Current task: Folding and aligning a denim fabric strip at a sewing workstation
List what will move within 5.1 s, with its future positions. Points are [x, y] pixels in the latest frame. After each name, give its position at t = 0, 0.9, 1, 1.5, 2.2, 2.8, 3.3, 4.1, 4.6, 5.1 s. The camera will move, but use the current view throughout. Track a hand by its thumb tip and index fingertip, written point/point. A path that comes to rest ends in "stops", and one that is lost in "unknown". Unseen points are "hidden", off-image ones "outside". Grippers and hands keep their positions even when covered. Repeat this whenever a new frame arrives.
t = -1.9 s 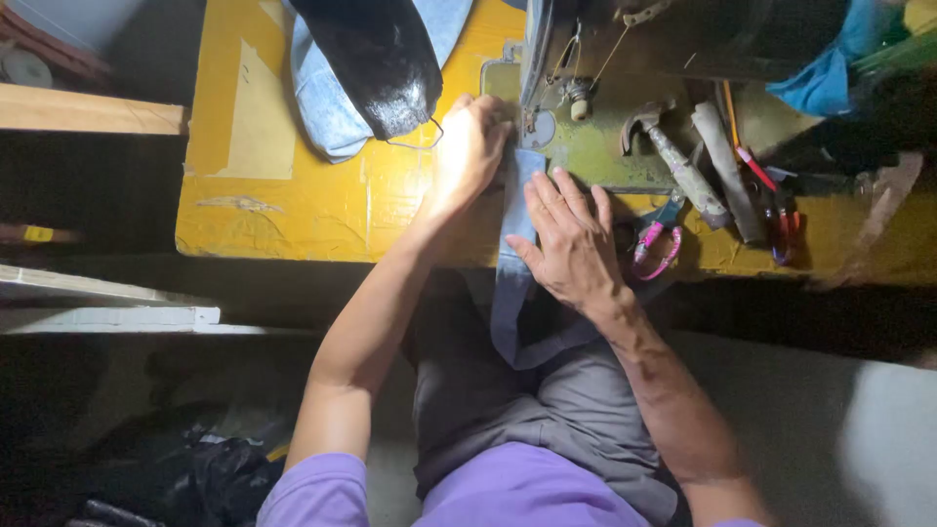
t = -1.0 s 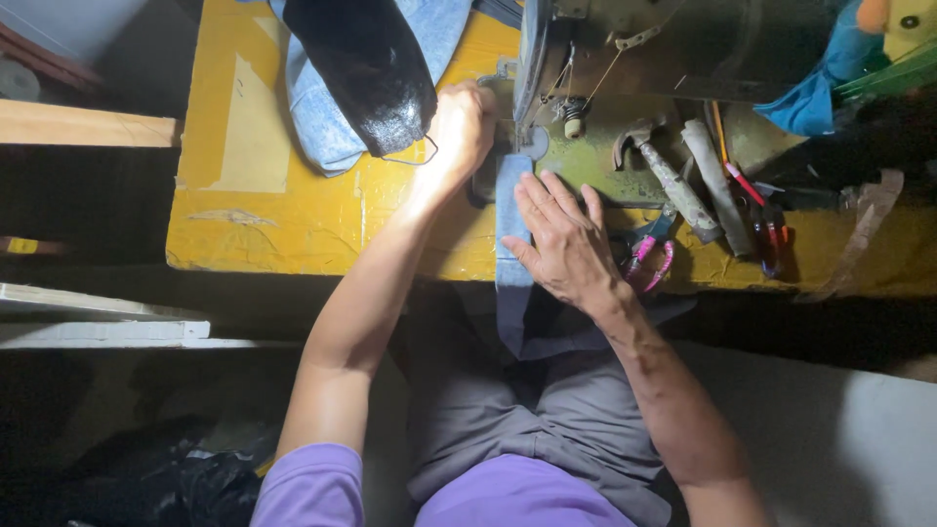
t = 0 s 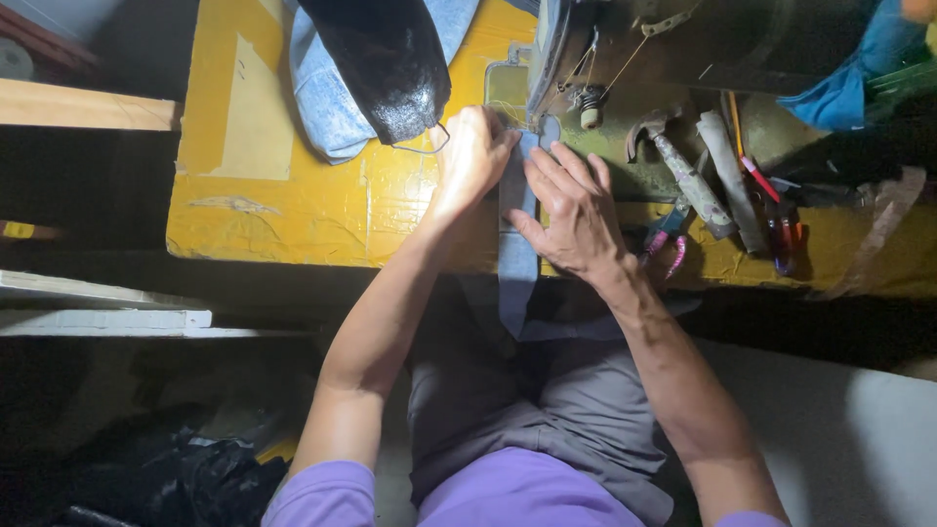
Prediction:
left hand: [517, 131]/[503, 143] [519, 130]/[502, 140] [519, 130]/[502, 140] [520, 129]/[503, 139] [519, 129]/[503, 140] [519, 130]/[503, 138] [518, 130]/[502, 139] [517, 117]/[500, 127] [500, 329]/[467, 299] [524, 338]/[518, 352]
right hand: [506, 215]/[526, 165] [505, 207]/[524, 162] [504, 207]/[524, 161] [505, 206]/[525, 159] [506, 206]/[525, 160] [505, 206]/[524, 160] [506, 205]/[527, 162] [512, 193]/[526, 157] [535, 225]/[515, 208] [531, 281]/[497, 251]

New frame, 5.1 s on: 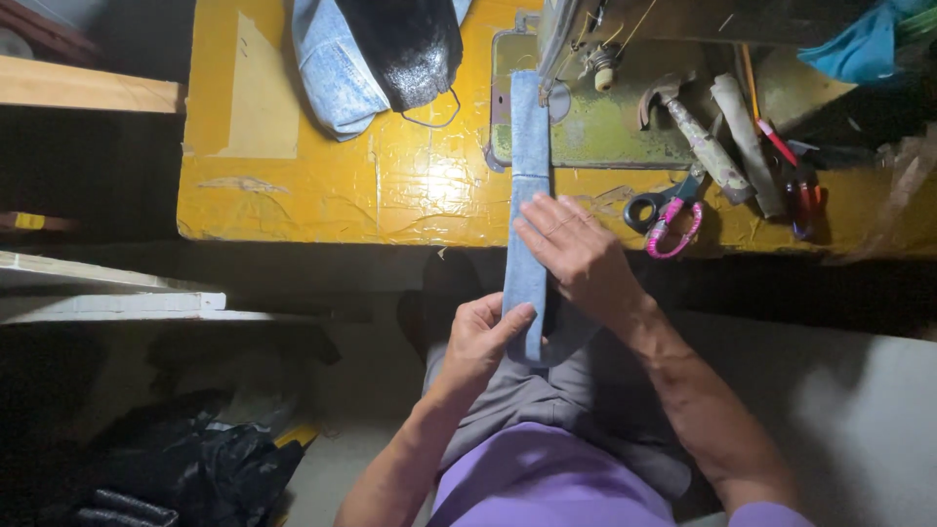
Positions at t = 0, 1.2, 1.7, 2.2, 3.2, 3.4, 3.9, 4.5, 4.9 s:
long light-blue denim strip: [526, 242] [524, 224] [518, 204] [522, 191] [525, 182] [525, 181] [529, 166] [536, 222] [533, 245]
left hand: [541, 309]/[535, 323] [520, 174]/[542, 157] [511, 156]/[536, 128] [507, 147]/[534, 114] [506, 129]/[537, 97] [503, 127]/[536, 94] [508, 257]/[499, 260] [526, 288]/[528, 296] [547, 318]/[544, 320]
right hand: [546, 252]/[512, 222] [542, 241]/[515, 212] [547, 205]/[509, 180] [550, 174]/[516, 162] [546, 157]/[518, 148] [546, 156]/[518, 143] [538, 247]/[518, 232] [533, 336]/[548, 359] [568, 334]/[556, 329]

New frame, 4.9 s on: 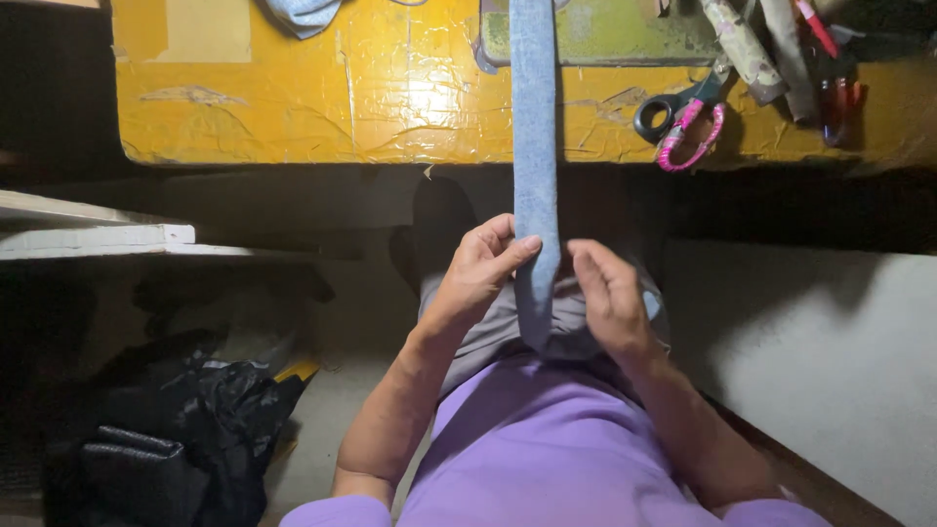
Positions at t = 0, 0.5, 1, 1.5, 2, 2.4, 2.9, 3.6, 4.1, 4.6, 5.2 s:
long light-blue denim strip: [534, 154] [534, 162] [546, 165] [551, 162] [534, 165] [537, 164] [538, 165] [538, 159] [540, 134] [540, 136] [541, 114]
left hand: [549, 237]/[546, 240] [533, 247]/[527, 241] [560, 292]/[569, 263] [562, 251]/[563, 249] [536, 252]/[552, 258] [534, 243]/[530, 240] [527, 239]/[540, 254] [533, 235]/[535, 244] [561, 174]/[540, 191] [538, 26]/[504, 41] [505, 133]/[544, 94]
right hand: [572, 253]/[559, 250] [541, 238]/[547, 240] [559, 243]/[546, 263] [561, 256]/[570, 250] [597, 246]/[589, 251] [546, 235]/[554, 253] [538, 246]/[553, 258] [538, 245]/[555, 260] [540, 253]/[560, 268] [550, 251]/[567, 262] [547, 253]/[562, 250]

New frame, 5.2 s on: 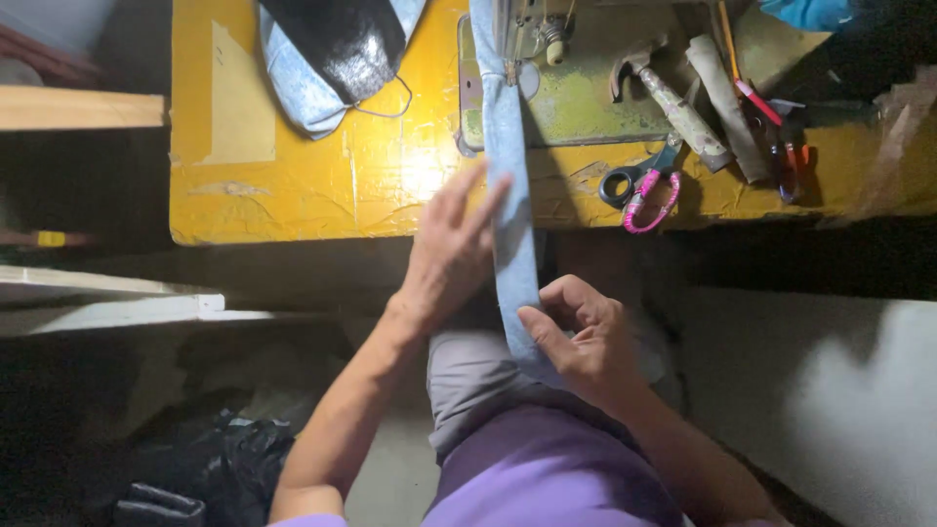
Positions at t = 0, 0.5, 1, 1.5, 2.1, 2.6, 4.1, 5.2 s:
long light-blue denim strip: [509, 198] [405, 151] [401, 148] [405, 143] [404, 143] [452, 148] [505, 138] [499, 114]
left hand: [480, 214]/[509, 183] [410, 157]/[395, 127] [390, 144]/[392, 140] [412, 150]/[410, 146] [398, 144]/[411, 149] [444, 180]/[441, 158] [514, 156]/[508, 95] [516, 140]/[509, 91]
right hand: [522, 315]/[536, 312] [508, 156]/[503, 138] [425, 123]/[445, 139] [412, 165]/[416, 135] [428, 142]/[437, 145] [493, 118]/[476, 124] [518, 233]/[490, 215] [528, 217]/[492, 186]

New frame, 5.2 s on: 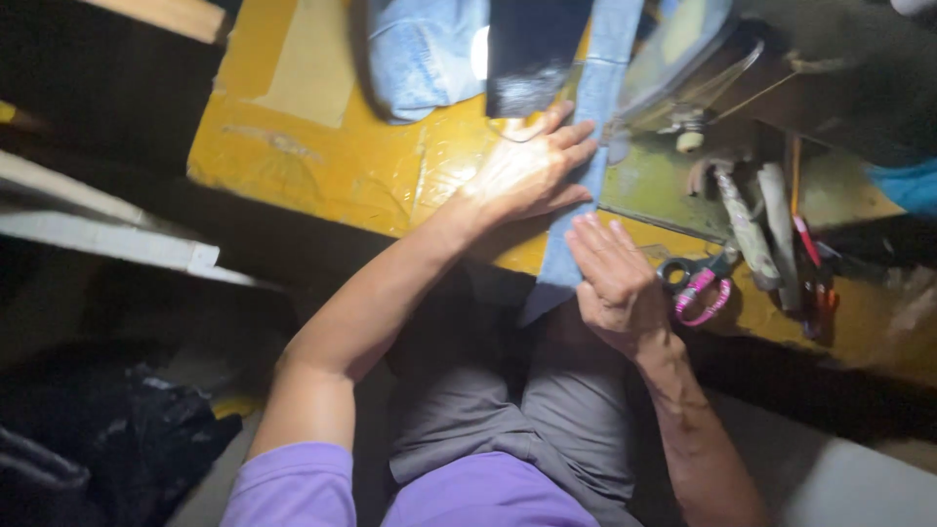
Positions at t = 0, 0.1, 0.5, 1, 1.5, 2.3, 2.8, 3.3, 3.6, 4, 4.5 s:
long light-blue denim strip: [586, 168] [589, 163] [586, 160] [584, 168] [591, 169] [585, 173] [574, 207] [577, 205] [584, 200] [580, 210] [584, 196]
left hand: [584, 194]/[595, 148] [583, 200]/[594, 153] [578, 216]/[588, 169] [577, 205]/[587, 160] [578, 206]/[590, 161] [578, 213]/[592, 170] [584, 189]/[597, 144] [582, 171]/[592, 128] [559, 243]/[576, 223] [556, 337]/[553, 330] [539, 200]/[549, 164]
right hand: [589, 276]/[565, 237] [586, 277]/[563, 233] [584, 298]/[561, 261] [590, 283]/[566, 247] [596, 265]/[576, 224] [600, 248]/[583, 208] [613, 231]/[586, 187] [611, 223]/[585, 192] [603, 279]/[583, 234] [606, 292]/[573, 237] [568, 241]/[586, 245]

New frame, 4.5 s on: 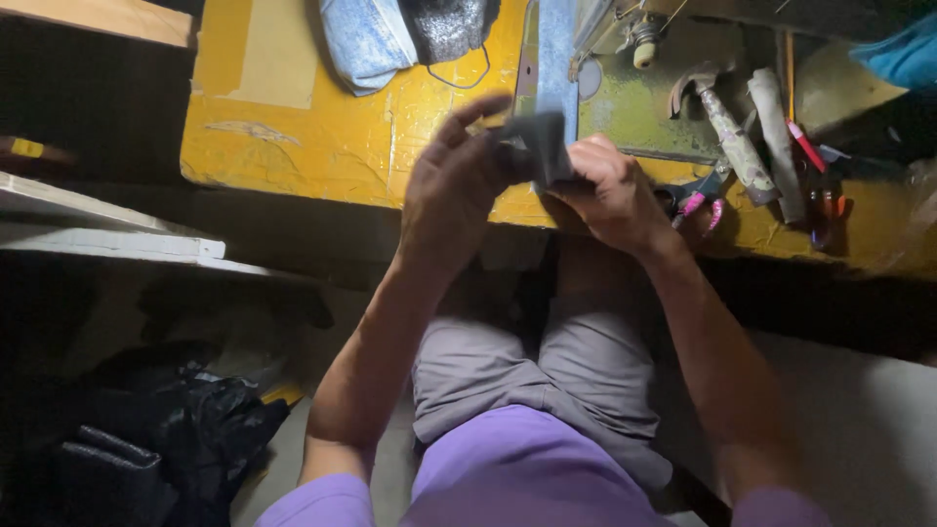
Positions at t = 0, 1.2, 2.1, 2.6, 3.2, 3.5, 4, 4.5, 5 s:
long light-blue denim strip: [550, 132] [551, 109] [561, 95] [585, 158] [628, 159] [676, 253] [692, 213] [654, 208] [561, 129]
left hand: [495, 137]/[504, 100] [551, 150]/[540, 124] [587, 156]/[575, 116] [606, 164]/[612, 150] [651, 212]/[666, 211] [700, 273]/[706, 275] [754, 314]/[707, 301] [660, 273]/[652, 296] [559, 160]/[575, 109]
right hand: [547, 185]/[565, 186] [557, 153]/[568, 158] [558, 170]/[569, 174] [565, 173]/[570, 186] [599, 206]/[622, 225] [672, 239]/[632, 237] [595, 181]/[609, 175] [591, 188]/[593, 185] [554, 234]/[542, 209]

